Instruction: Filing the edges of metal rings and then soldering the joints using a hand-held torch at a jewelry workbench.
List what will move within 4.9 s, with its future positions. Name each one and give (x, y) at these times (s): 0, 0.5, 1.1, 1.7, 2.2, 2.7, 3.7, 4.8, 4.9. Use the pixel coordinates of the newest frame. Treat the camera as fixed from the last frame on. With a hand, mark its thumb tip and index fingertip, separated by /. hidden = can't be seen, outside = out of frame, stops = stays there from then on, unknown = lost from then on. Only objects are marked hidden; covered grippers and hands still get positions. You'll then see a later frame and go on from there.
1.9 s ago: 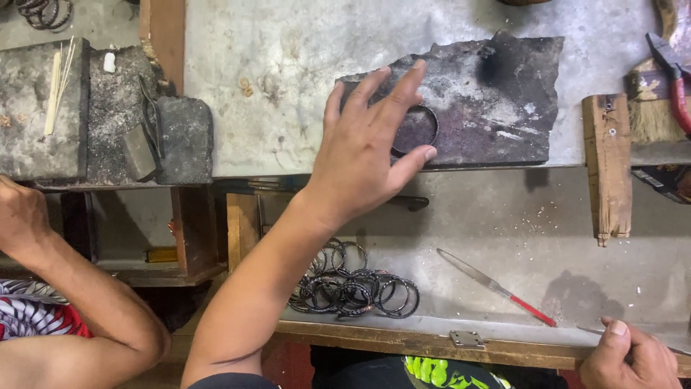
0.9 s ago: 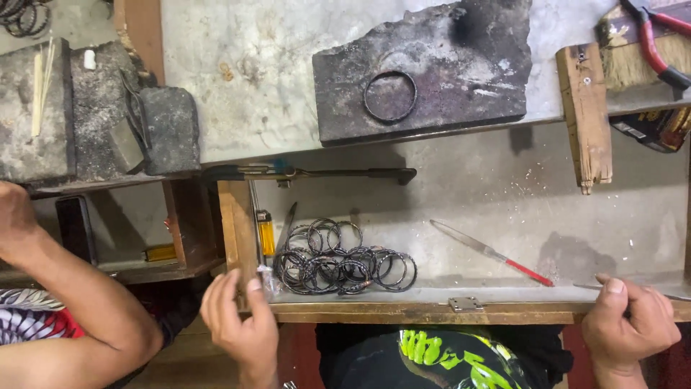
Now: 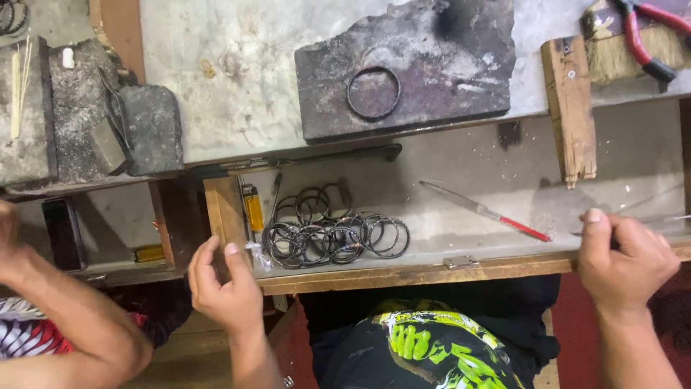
brass hand-held torch: (302, 160) (302, 160) (302, 160) (302, 160) (296, 152) (292, 176) (260, 159) (210, 150) (162, 145)
yellow lighter: (253, 209) hidden hidden (333, 215) (329, 116) (315, 103) (365, 105) (325, 157) (317, 209)
thin metal file: (637, 224) (601, 202) (609, 183) stops
left hand: (227, 246)/(216, 238) (246, 217)/(251, 215) (252, 226)/(259, 224) (319, 204)/(302, 184) (284, 182)/(272, 167) (284, 188)/(267, 170) (219, 214)/(208, 199) (195, 215)/(190, 198) (177, 217)/(176, 202)
right hand: (599, 213)/(592, 225) (594, 210)/(592, 221) (602, 212)/(595, 214) (348, 232)/(336, 154) (337, 123)/(326, 114) (316, 110)/(308, 109) (371, 62)/(351, 112) (328, 117)/(299, 150) (298, 179)/(294, 180)

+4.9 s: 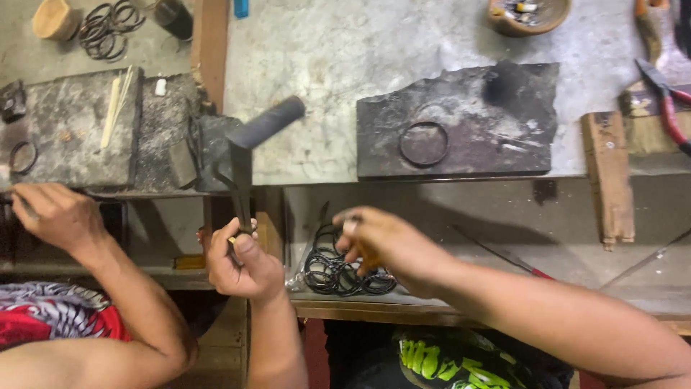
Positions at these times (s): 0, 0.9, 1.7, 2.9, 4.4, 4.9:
brass hand-held torch: (242, 178) (324, 194) (307, 87) (327, 99) stops
yellow lighter: (365, 249) hidden hidden (299, 256) hidden hidden
left hand: (242, 242)/(239, 227) (283, 230)/(280, 218) (304, 136)/(276, 121) (512, 387)/(510, 365) outside outside
right hand: (349, 218)/(341, 217) (370, 256)/(361, 244) (370, 265)/(360, 254) (478, 313)/(468, 294) outside outside

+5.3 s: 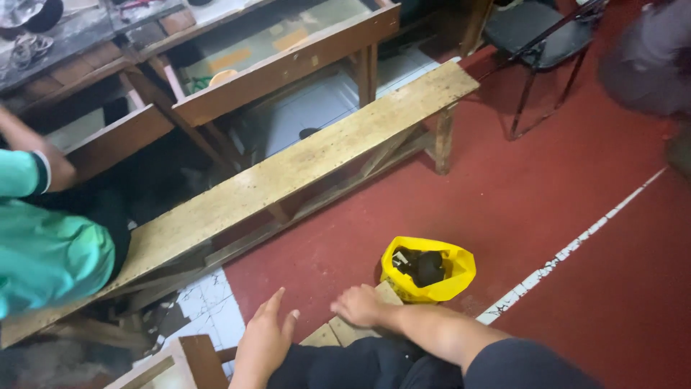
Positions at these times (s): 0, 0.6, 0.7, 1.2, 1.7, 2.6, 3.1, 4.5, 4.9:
left hand: (294, 314)/(281, 292) (277, 324)/(279, 309) (276, 324)/(280, 311) (293, 315)/(277, 291) (294, 326)/(279, 300) outside outside outside outside
right hand: (333, 299)/(336, 304) outside (212, 355)/(204, 364) (341, 307)/(356, 301) (344, 307)/(354, 302) outside outside outside outside

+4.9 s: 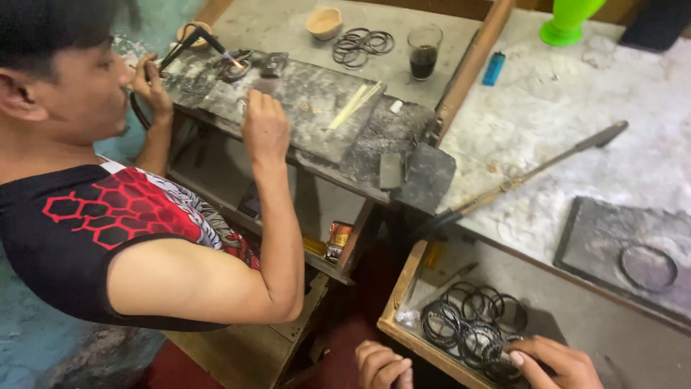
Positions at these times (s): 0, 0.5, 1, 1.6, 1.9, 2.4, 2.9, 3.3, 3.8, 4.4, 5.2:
brass hand-held torch: (524, 178) (524, 178) (524, 178) (524, 178) (524, 178) (524, 178) (524, 178) (524, 172) (544, 170) (496, 256) (512, 235)
yellow lighter: (314, 246) (314, 246) (314, 246) (314, 246) (343, 259) (408, 288) (504, 330) (604, 377) (575, 368) (634, 322) (593, 383)
left hand: (408, 363)/(407, 361) (288, 324)/(281, 321) (286, 326)/(289, 335) (284, 343)/(288, 344) (288, 342)/(287, 343) (274, 325)/(272, 332) (325, 318)/(321, 327) (491, 226)/(480, 205) (499, 215)/(498, 197) (473, 295)/(459, 275) (493, 281)/(465, 254)
right hand: (512, 353)/(507, 358) (512, 343)/(503, 345) (475, 332)/(479, 287) (340, 258)/(343, 251) (323, 239)/(324, 242) (322, 227)/(327, 233) (513, 329)/(494, 323) (598, 376)/(584, 368) (583, 348)/(555, 337) (660, 291)/(612, 313) (614, 349)/(563, 373)

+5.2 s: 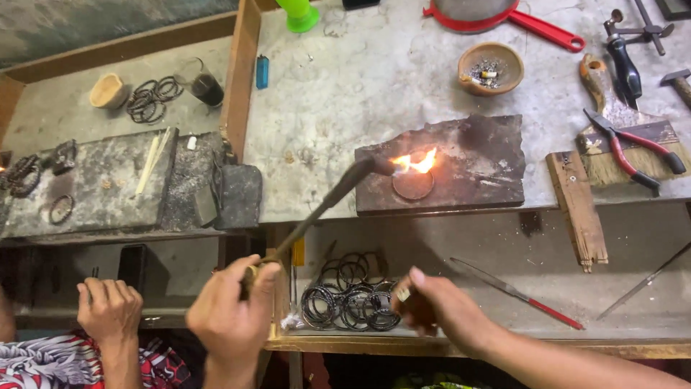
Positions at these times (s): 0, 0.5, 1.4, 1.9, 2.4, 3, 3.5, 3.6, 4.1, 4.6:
brass hand-held torch: (313, 216) (338, 216) (326, 232) (320, 244) (335, 204) (321, 235) (355, 218) (349, 217) (357, 239) (331, 234)
yellow lighter: (413, 303) (466, 210) (539, 195) (534, 184) (534, 185) (533, 186) (518, 203) (510, 210) (484, 245) (486, 244)
left hand: (277, 275)/(256, 262) (296, 256)/(281, 241) (280, 255)/(271, 243) (271, 270)/(262, 256) (289, 233)/(280, 222) (272, 270)/(261, 254) (308, 248)/(297, 232) (302, 251)/(291, 234) (307, 266)/(296, 250) (289, 270)/(276, 251)
right hand: (415, 267)/(395, 307) (469, 210)/(447, 208) (548, 197)/(526, 190) (552, 179)/(528, 176) (552, 178)/(529, 175) (552, 181)/(528, 177) (526, 208)/(508, 196) (515, 218)/(497, 205) (490, 257)/(471, 241) (494, 255)/(475, 241)

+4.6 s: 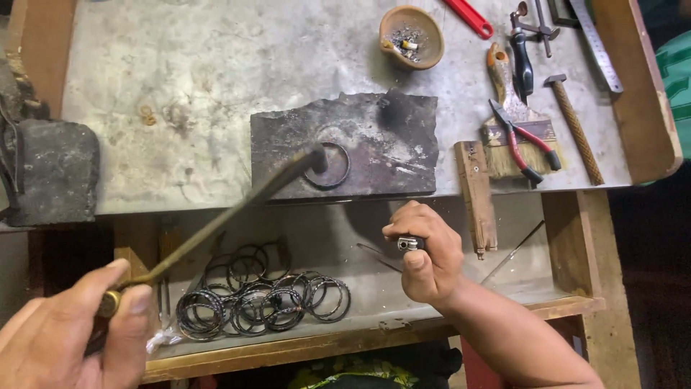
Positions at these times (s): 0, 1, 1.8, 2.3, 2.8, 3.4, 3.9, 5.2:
brass hand-held torch: (216, 225) (191, 227) (179, 182) (171, 174) (173, 175) (185, 199) (241, 210) (225, 240)
yellow lighter: (408, 243) (403, 241) (385, 240) (389, 241) (385, 239) (386, 240) (387, 246) (389, 249)
left hand: (145, 287)/(123, 259) (117, 287)/(106, 273) (119, 252)/(100, 236) (115, 249)/(97, 230) (109, 244)/(95, 228) (112, 262)/(102, 247) (180, 261)/(165, 247) (150, 300)/(134, 279)
right hand: (417, 256)/(392, 235) (409, 253)/(386, 233) (390, 251)/(370, 232) (394, 253)/(371, 236) (391, 251)/(367, 233) (391, 253)/(369, 232) (394, 259)/(370, 239) (395, 263)/(370, 242)

